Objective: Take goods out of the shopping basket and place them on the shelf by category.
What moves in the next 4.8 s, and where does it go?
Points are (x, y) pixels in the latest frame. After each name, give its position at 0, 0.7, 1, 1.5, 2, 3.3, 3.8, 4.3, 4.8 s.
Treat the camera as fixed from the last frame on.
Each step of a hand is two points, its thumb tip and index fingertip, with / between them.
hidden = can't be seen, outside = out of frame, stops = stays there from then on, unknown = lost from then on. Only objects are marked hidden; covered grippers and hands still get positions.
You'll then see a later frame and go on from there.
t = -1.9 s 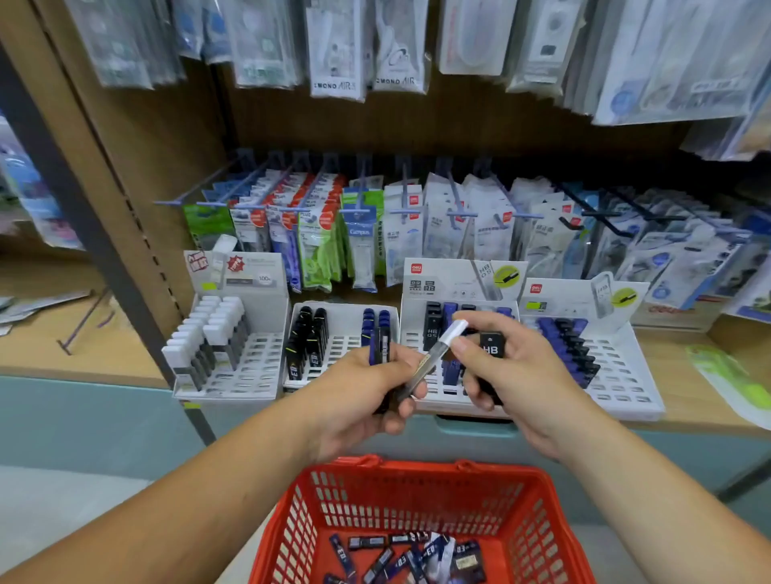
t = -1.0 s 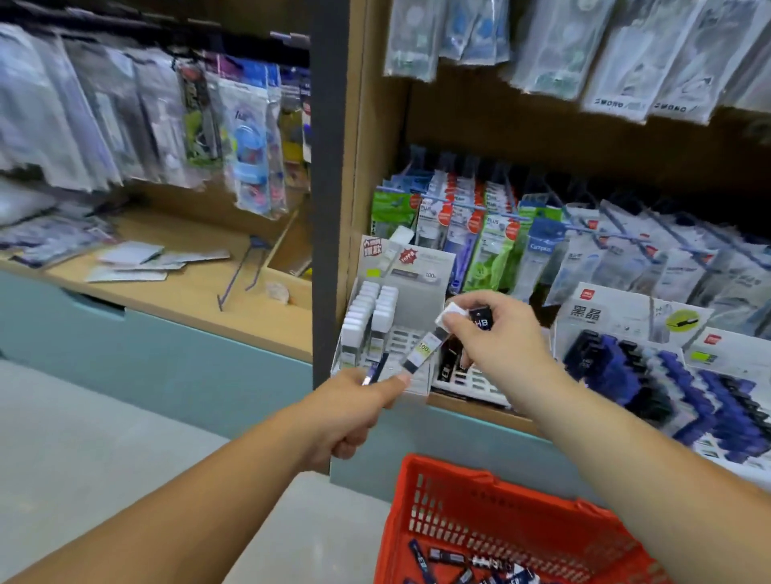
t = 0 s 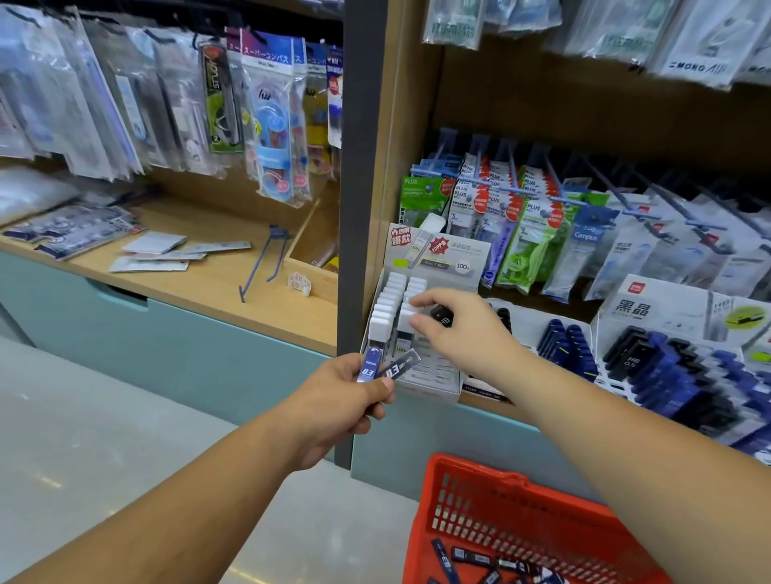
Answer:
slim black lead case: (400, 365) (538, 367) (550, 370) (544, 363) (514, 356) (502, 359) stops
slim blue lead case: (370, 364) (450, 355) (475, 363) (486, 356) (469, 360) (489, 338) (492, 338) (491, 344) (551, 349)
black HB lead case: (442, 315) (600, 368) (619, 384) (621, 368) (557, 354) (609, 367) (609, 365) (601, 366) (623, 370)
left hand: (390, 382)/(392, 379) (471, 362)/(479, 387) (502, 368)/(507, 379) (518, 361)/(511, 379) (477, 361)/(474, 380) (499, 340)/(516, 332) (504, 340)/(523, 335) (498, 347)/(521, 342) (599, 357)/(581, 369)
right hand: (410, 313)/(408, 306) (564, 366)/(560, 363) (577, 370)/(568, 364) (585, 352)/(585, 348) (528, 351)/(531, 348) (601, 346)/(602, 338) (602, 349)/(614, 352) (597, 354)/(603, 355) (616, 359)/(618, 356)

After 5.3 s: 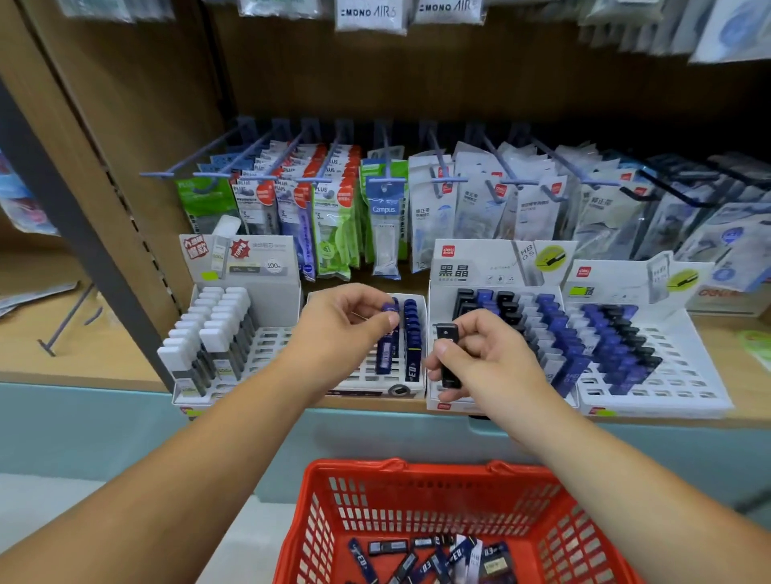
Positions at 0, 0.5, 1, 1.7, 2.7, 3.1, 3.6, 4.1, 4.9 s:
slim blue lead case: (385, 343) (384, 343) (405, 345) (390, 347) (390, 347) (390, 347) (390, 347) (390, 347) hidden
black HB lead case: (448, 354) (456, 356) (457, 341) (458, 362) (621, 381) (690, 372) (658, 377) (670, 391) hidden
left hand: (394, 314)/(396, 308) (384, 321)/(390, 306) (383, 321)/(392, 317) (379, 326)/(387, 318) (566, 402)/(583, 399) (622, 422)/(621, 398) (602, 432)/(612, 407) (506, 534)/(519, 518) outside
right hand: (439, 343)/(448, 344) (446, 346)/(456, 345) (425, 340)/(427, 334) (446, 328)/(431, 339) (632, 368)/(649, 362) (703, 372)/(710, 362) (665, 374)/(674, 370) (568, 528)/(604, 536) outside

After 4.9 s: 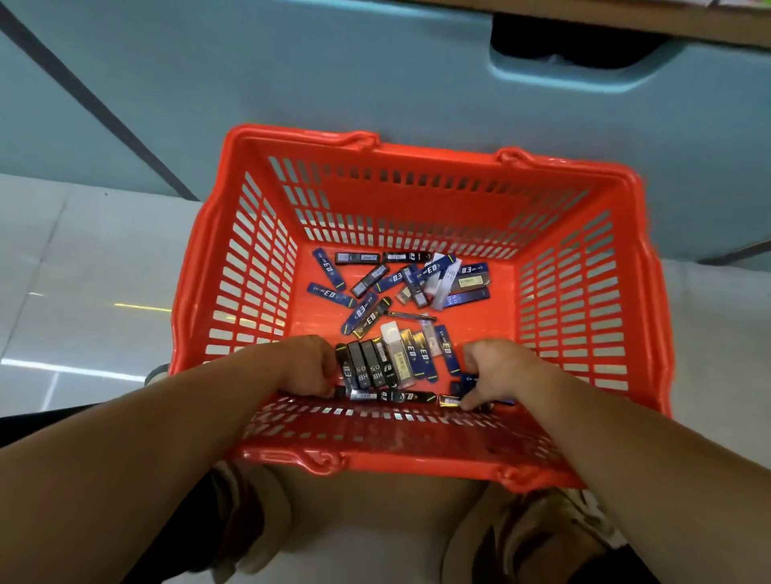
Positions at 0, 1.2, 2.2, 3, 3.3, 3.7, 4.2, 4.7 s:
pile of assorted lead cases: (400, 328) (402, 323) (405, 307) (405, 300) (408, 302) (402, 305) (407, 306) (407, 313)
left hand: (328, 395)/(327, 388) (361, 382)/(379, 359) (380, 364)/(390, 337) (345, 316)/(331, 251) (352, 328)/(332, 243) (366, 320)/(338, 275) (367, 326)/(404, 255) (385, 337)/(390, 272)
right hand: (459, 411)/(466, 369) (417, 373)/(411, 365) (419, 351)/(449, 320) (444, 289)/(459, 306) (423, 312)/(457, 273) (416, 311)/(467, 276) (401, 326)/(453, 254) (409, 325)/(459, 270)

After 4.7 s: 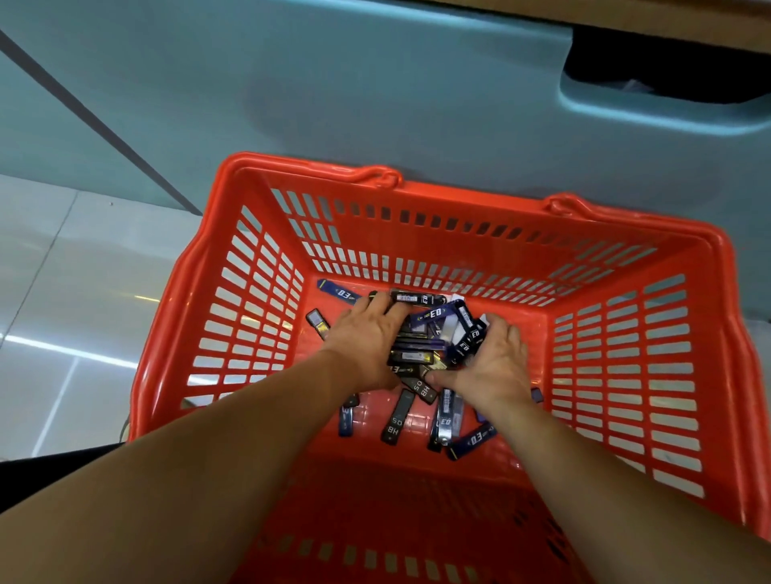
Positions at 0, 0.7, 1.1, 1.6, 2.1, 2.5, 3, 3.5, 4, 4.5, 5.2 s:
pile of assorted lead cases: (424, 355) (418, 358) (420, 360) (422, 361) (424, 361) (399, 296) stops
bunch of blue and black lead cases: hidden hidden hidden hidden (413, 338) (410, 343) (386, 322) (363, 329) (295, 96) hidden hidden
white-capped clear lead case: hidden hidden hidden hidden (460, 341) (469, 331) (493, 337) (487, 350) hidden hidden hidden
slim black lead case: hidden hidden (462, 334) (464, 315) (468, 316) (483, 315) (498, 292) (484, 288) outside hidden hidden
left hand: (397, 385)/(408, 309) (408, 390)/(400, 311) (405, 388)/(398, 321) (411, 381)/(406, 328) (389, 362)/(393, 324) (387, 363)/(390, 326) (394, 353)/(394, 337) (396, 393)/(392, 376) (509, 271)/(400, 252) unknown
right hand: (426, 374)/(487, 312) (424, 357)/(468, 307) (441, 359)/(466, 315) (452, 357)/(453, 331) (468, 358)/(463, 333) (473, 333)/(471, 322) (491, 318)/(480, 315) (480, 299)/(457, 324) unknown

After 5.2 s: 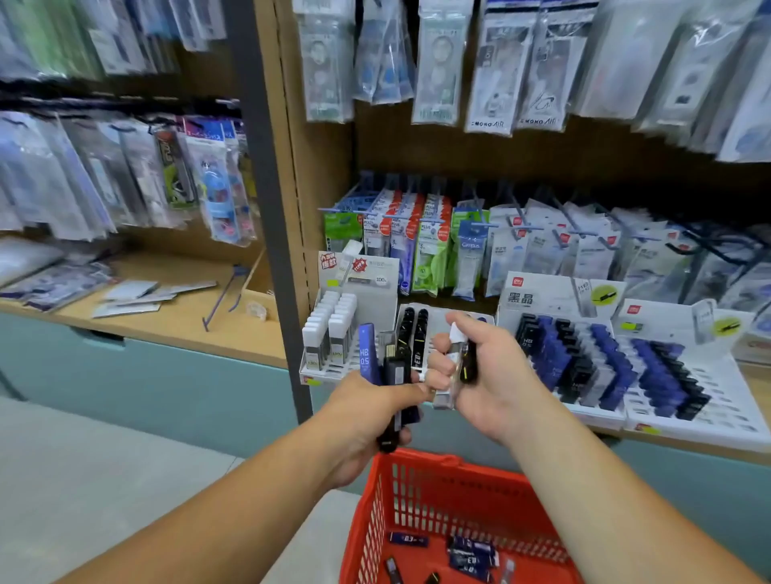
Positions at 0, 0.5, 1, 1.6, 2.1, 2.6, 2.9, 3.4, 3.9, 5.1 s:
bunch of blue and black lead cases: (385, 376) (347, 353) (287, 369) (285, 368) (287, 365) (321, 364) (343, 367) (352, 392) (322, 365) (282, 373)
white-capped clear lead case: (452, 364) (397, 349) (339, 327) (329, 340) (326, 342) (325, 339) (325, 337) (324, 334) (324, 334) hidden
white-capped clear lead case: hidden (354, 334) (294, 350) (287, 342) (287, 340) (325, 332) (350, 338) (380, 341) (373, 357) (334, 342)
slim black lead case: (470, 361) (443, 333) (375, 310) (355, 325) (348, 330) (365, 341) (385, 334) (416, 310) (409, 331) (357, 330)
left hand: (432, 390)/(426, 380) (380, 376)/(373, 371) (315, 390)/(307, 386) (311, 374)/(312, 371) (311, 379)/(311, 370) (346, 373)/(353, 358) (371, 383)/(373, 373) (380, 410)/(370, 400) (356, 370)/(351, 372) (317, 378)/(309, 375)
right hand: (445, 316)/(442, 327) (410, 332)/(421, 320) (353, 315)/(355, 310) (336, 335)/(341, 332) (331, 335)/(338, 329) (343, 344)/(353, 359) (361, 338)/(364, 340) (395, 308)/(394, 314) (388, 324)/(394, 340) (337, 336)/(338, 333)

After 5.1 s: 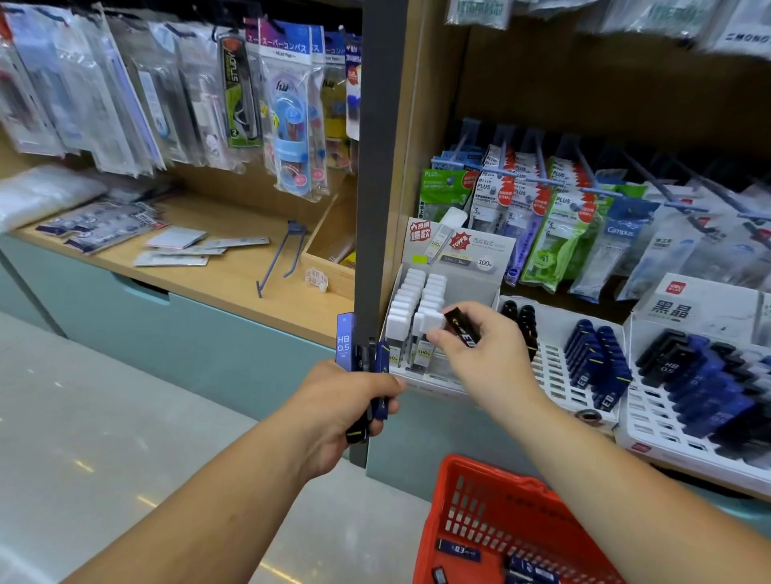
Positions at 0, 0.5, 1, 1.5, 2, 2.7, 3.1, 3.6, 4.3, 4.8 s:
bunch of blue and black lead cases: (361, 371) (366, 373) (439, 384) (561, 408) (612, 405) (599, 409) (590, 398) (554, 384) (525, 366) (470, 363)
slim black lead case: (461, 328) (453, 336) (497, 317) (627, 362) (676, 374) (705, 406) (691, 406) (640, 386) (583, 406) (553, 385)
left hand: (406, 383)/(393, 377) (412, 386)/(398, 380) (483, 420)/(477, 405) (601, 463)/(589, 439) (639, 461)/(624, 436) (642, 453)/(612, 425) (640, 437)/(612, 411) (611, 395)/(585, 390) (556, 392)/(544, 379) (510, 389)/(489, 377)
right hand: (431, 331)/(437, 329) (421, 342)/(436, 347) (452, 311)/(487, 348) (568, 368)/(589, 377) (627, 379)/(621, 387) (688, 347)/(643, 379) (683, 351)/(632, 360) (635, 377)/(631, 375) (588, 404)/(591, 375) (552, 383)/(554, 359)

